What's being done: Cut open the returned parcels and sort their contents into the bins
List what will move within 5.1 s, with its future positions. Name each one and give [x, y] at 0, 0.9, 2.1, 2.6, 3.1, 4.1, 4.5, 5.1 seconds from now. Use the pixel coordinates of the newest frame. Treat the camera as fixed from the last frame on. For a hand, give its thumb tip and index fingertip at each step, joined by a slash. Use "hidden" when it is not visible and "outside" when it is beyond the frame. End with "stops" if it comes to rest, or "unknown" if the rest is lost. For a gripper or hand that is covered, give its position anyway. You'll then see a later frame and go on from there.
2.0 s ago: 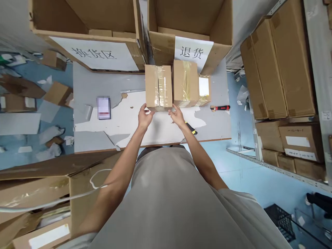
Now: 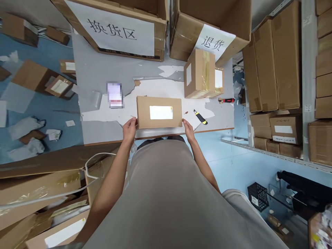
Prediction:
long taped cardboard parcel with white labels: [159, 113] [163, 118] [168, 120] [148, 119] [155, 120] [166, 116] [165, 114] [167, 113]
left hand: [136, 117]/[138, 119] [143, 119]/[142, 118] [152, 122]/[150, 121] [126, 126]/[124, 130] [137, 126]/[135, 124] [146, 121]/[144, 117] [146, 112]/[142, 107] [191, 86]/[183, 79]
right hand: [183, 121]/[180, 119] [183, 117]/[183, 116] [188, 120]/[188, 115] [150, 133]/[145, 125] [174, 117]/[173, 114] [186, 118]/[187, 119] [186, 112]/[185, 114] [218, 89]/[219, 89]

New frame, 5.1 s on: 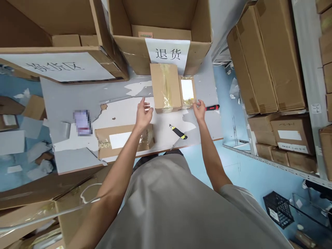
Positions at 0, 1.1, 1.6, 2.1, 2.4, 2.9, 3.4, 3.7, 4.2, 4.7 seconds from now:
yellow and black utility knife: [178, 132] [178, 132] [173, 133] [133, 140] [110, 144] [108, 144] [110, 144] [148, 139] [153, 137] [157, 135]
left hand: [153, 106]/[145, 98] [149, 107]/[140, 101] [111, 140]/[100, 132] [108, 145]/[111, 138] [109, 145]/[112, 138] [112, 145]/[114, 138] [109, 146]/[113, 138] [109, 145]/[111, 138] [109, 145]/[108, 138] [117, 142]/[115, 137]
right hand: [192, 100]/[196, 100] [172, 116]/[178, 111] [174, 139]/[175, 134] [131, 141]/[137, 135] [111, 147]/[119, 139] [113, 146]/[118, 141] [117, 143]/[122, 141] [150, 139]/[153, 137] [159, 136]/[158, 136] [160, 136]/[159, 134]

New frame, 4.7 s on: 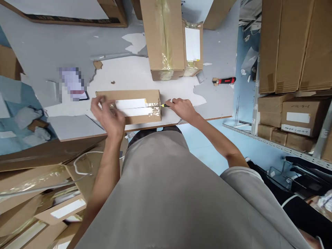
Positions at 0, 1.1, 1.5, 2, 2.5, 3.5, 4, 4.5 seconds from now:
long taped cardboard parcel with white labels: [131, 107] [127, 108] [127, 108] [127, 108] [128, 108] [129, 108] [123, 110] [142, 110]
yellow and black utility knife: [167, 105] [163, 113] [163, 116] [162, 120] [163, 122] [174, 108] [158, 105] [167, 107]
left hand: [122, 109]/[118, 102] [158, 106]/[157, 99] [158, 107]/[159, 98] [157, 107]/[159, 98] [157, 107]/[159, 97] [105, 103]/[85, 95] [87, 104]/[91, 105] [110, 101]/[118, 96]
right hand: [171, 106]/[167, 105] [163, 115]/[161, 114] [163, 118]/[162, 118] [163, 124]/[163, 123] [164, 126]/[164, 122] [172, 110]/[171, 113] [156, 106]/[156, 111] [165, 109]/[165, 106]

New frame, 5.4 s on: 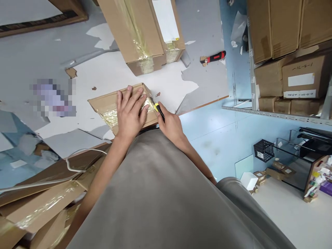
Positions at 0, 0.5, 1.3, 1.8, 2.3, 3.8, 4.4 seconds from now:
long taped cardboard parcel with white labels: [122, 109] [121, 111] [120, 111] [101, 121] [131, 111] [136, 105] [137, 108]
yellow and black utility knife: [159, 109] [155, 110] [161, 119] [164, 110] [167, 103] [121, 118] [168, 99]
left hand: [151, 105]/[149, 96] [151, 106]/[150, 95] [145, 107]/[145, 97] [87, 130]/[89, 115] [112, 124]/[102, 114] [120, 117]/[114, 110] [118, 120]/[109, 113]
right hand: [157, 113]/[156, 102] [153, 116]/[155, 99] [161, 122]/[159, 119] unknown

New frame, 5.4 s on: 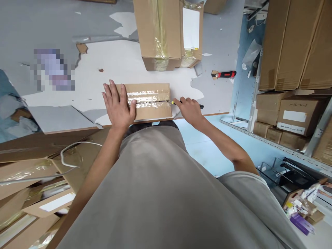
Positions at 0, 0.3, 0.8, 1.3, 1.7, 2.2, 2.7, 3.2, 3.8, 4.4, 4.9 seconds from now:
long taped cardboard parcel with white labels: [145, 102] [141, 103] [124, 104] [143, 107] [141, 106] [143, 106] [144, 108] [144, 107] [143, 107] [142, 106] [145, 104]
yellow and black utility knife: [178, 103] [185, 100] [164, 106] [173, 104] [136, 120] [130, 120] [132, 129] [133, 128] [132, 127] [175, 111] [173, 112]
left hand: [144, 102]/[133, 88] [130, 100]/[126, 94] [95, 100]/[90, 82] [115, 99]/[119, 93] [122, 102]/[118, 96] [122, 102]/[121, 94] [122, 102]/[123, 93] [122, 101]/[121, 91] [119, 103]/[113, 87] [133, 122]/[124, 98] [128, 119]/[122, 93]
right hand: [183, 106]/[175, 101] [181, 100]/[179, 100] [157, 101]/[166, 112] [166, 100]/[170, 105] [133, 124]/[135, 117] [125, 123]/[128, 121] [128, 134]/[134, 128] [134, 133]/[137, 128] [134, 131]/[137, 126] [170, 110]/[170, 103] [170, 113]/[171, 105]

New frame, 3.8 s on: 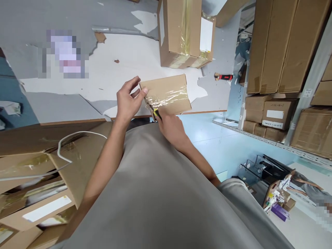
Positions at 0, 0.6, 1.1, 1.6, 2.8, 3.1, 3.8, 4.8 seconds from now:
long taped cardboard parcel with white labels: [166, 95] [164, 95] [166, 94] [167, 94] [164, 93] [165, 100] [170, 106] [168, 106]
yellow and black utility knife: [156, 113] [191, 102] [188, 103] [160, 109] [149, 104] [148, 108] [158, 123] [157, 124]
left hand: [149, 88]/[141, 75] [156, 109]/[150, 85] [150, 106]/[147, 82] [153, 107]/[149, 83] [152, 103]/[147, 81] [149, 107]/[148, 86] [152, 115]/[158, 97] [151, 117]/[155, 97]
right hand: [159, 116]/[158, 113] [188, 100]/[186, 95] [187, 103]/[186, 97] [161, 113]/[158, 102] [150, 111]/[153, 102] [148, 114]/[149, 107] [154, 120]/[151, 125] [153, 122]/[151, 128]

